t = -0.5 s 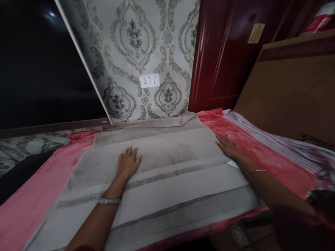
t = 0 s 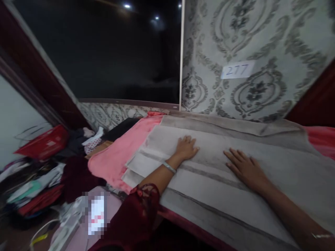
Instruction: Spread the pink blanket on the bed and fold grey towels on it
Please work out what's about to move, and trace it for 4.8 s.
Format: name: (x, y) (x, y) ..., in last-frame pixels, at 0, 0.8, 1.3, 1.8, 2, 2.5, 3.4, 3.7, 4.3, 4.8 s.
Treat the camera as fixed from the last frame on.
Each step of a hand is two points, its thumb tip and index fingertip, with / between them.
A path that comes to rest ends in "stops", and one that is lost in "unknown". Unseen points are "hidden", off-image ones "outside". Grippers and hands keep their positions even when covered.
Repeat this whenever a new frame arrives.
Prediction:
grey towel with white label: (228, 174) (228, 174) (228, 174) (212, 171) (214, 170) (214, 169) (215, 167) (214, 167) (222, 171) (222, 171)
left hand: (199, 148)/(195, 140) (155, 146)/(154, 139) (148, 149)/(149, 141) (149, 144)/(148, 142) (150, 142)/(148, 140) (146, 140)/(148, 138) (148, 138)/(148, 139) (146, 138)/(147, 138) (164, 144)/(164, 142) (159, 140)/(160, 136)

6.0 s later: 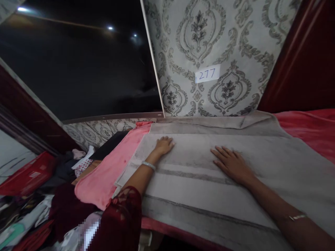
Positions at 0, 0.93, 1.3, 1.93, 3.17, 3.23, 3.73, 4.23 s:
grey towel with white label: (212, 173) (212, 173) (212, 173) (212, 173) (201, 169) stops
left hand: (173, 143)/(172, 140) (180, 147)/(178, 140) (180, 147)/(178, 140) (156, 139)/(153, 135) (137, 158)/(138, 155) (135, 159)/(136, 157) (132, 161)/(133, 161) (131, 166)/(132, 162)
right hand: (214, 160)/(211, 151) (271, 146)/(274, 142) (232, 146)/(229, 139) (254, 141)/(256, 135) (216, 163)/(212, 154) (215, 164)/(212, 154) (217, 166)/(212, 156) unknown

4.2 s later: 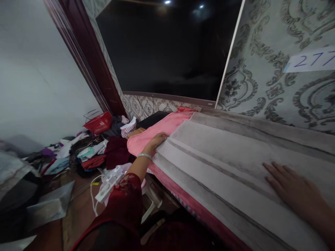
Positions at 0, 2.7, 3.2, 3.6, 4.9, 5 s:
grey towel with white label: (242, 169) (244, 168) (266, 177) (292, 188) (301, 197) (302, 196)
left hand: (168, 139)/(169, 137) (181, 137)/(178, 136) (216, 156)/(214, 156) (232, 149)/(230, 151) (209, 139)/(210, 136) (209, 138)/(210, 136)

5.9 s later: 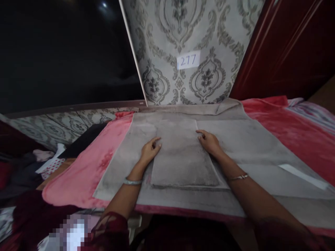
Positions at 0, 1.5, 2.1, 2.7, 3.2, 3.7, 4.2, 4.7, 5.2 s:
left hand: (160, 145)/(160, 139) (161, 149)/(159, 139) (183, 168)/(185, 151) (182, 168)/(188, 156) (173, 150)/(176, 142) (172, 150)/(174, 141) (159, 142)/(159, 135) stops
right hand: (199, 137)/(195, 131) (183, 157)/(178, 145) (181, 139)/(179, 131) (182, 138)/(178, 131) (176, 152)/(172, 140) (197, 194)/(186, 172) (205, 145)/(202, 138) (194, 136)/(195, 126) (197, 133)/(193, 127)

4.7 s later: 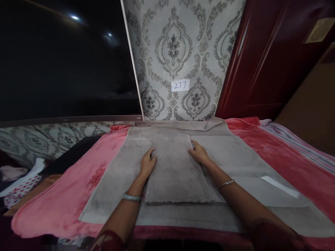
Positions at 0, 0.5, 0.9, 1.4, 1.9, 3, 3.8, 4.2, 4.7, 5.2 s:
left hand: (155, 156)/(155, 149) (155, 156)/(155, 149) (156, 157)/(155, 149) (157, 157)/(156, 149) (157, 157)/(156, 149) (167, 166)/(168, 156) (186, 147)/(188, 141) stops
right hand: (188, 150)/(189, 140) (191, 147)/(187, 141) (193, 148)/(189, 142) (193, 149)/(189, 142) (183, 153)/(181, 144) (192, 198)/(183, 184) (182, 172)/(177, 159) (183, 178)/(175, 164) (193, 141)/(187, 135) (192, 143)/(185, 140)

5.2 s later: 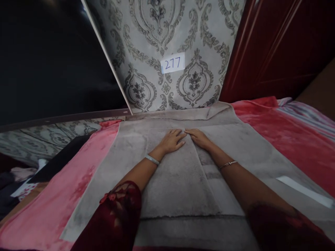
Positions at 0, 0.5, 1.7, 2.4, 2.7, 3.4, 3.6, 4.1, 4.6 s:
left hand: (184, 143)/(186, 135) (209, 210)/(216, 180) (184, 209)/(193, 186) (166, 182)/(170, 161) (167, 187)/(173, 167) (187, 165)/(187, 147) (190, 167)/(191, 150) (210, 224)/(221, 199) (187, 156)/(186, 144)
right hand: (191, 137)/(182, 133) (192, 137)/(182, 134) (178, 145)/(173, 139) (178, 145)/(173, 139) (178, 145)/(173, 139) (184, 137)/(177, 135) stops

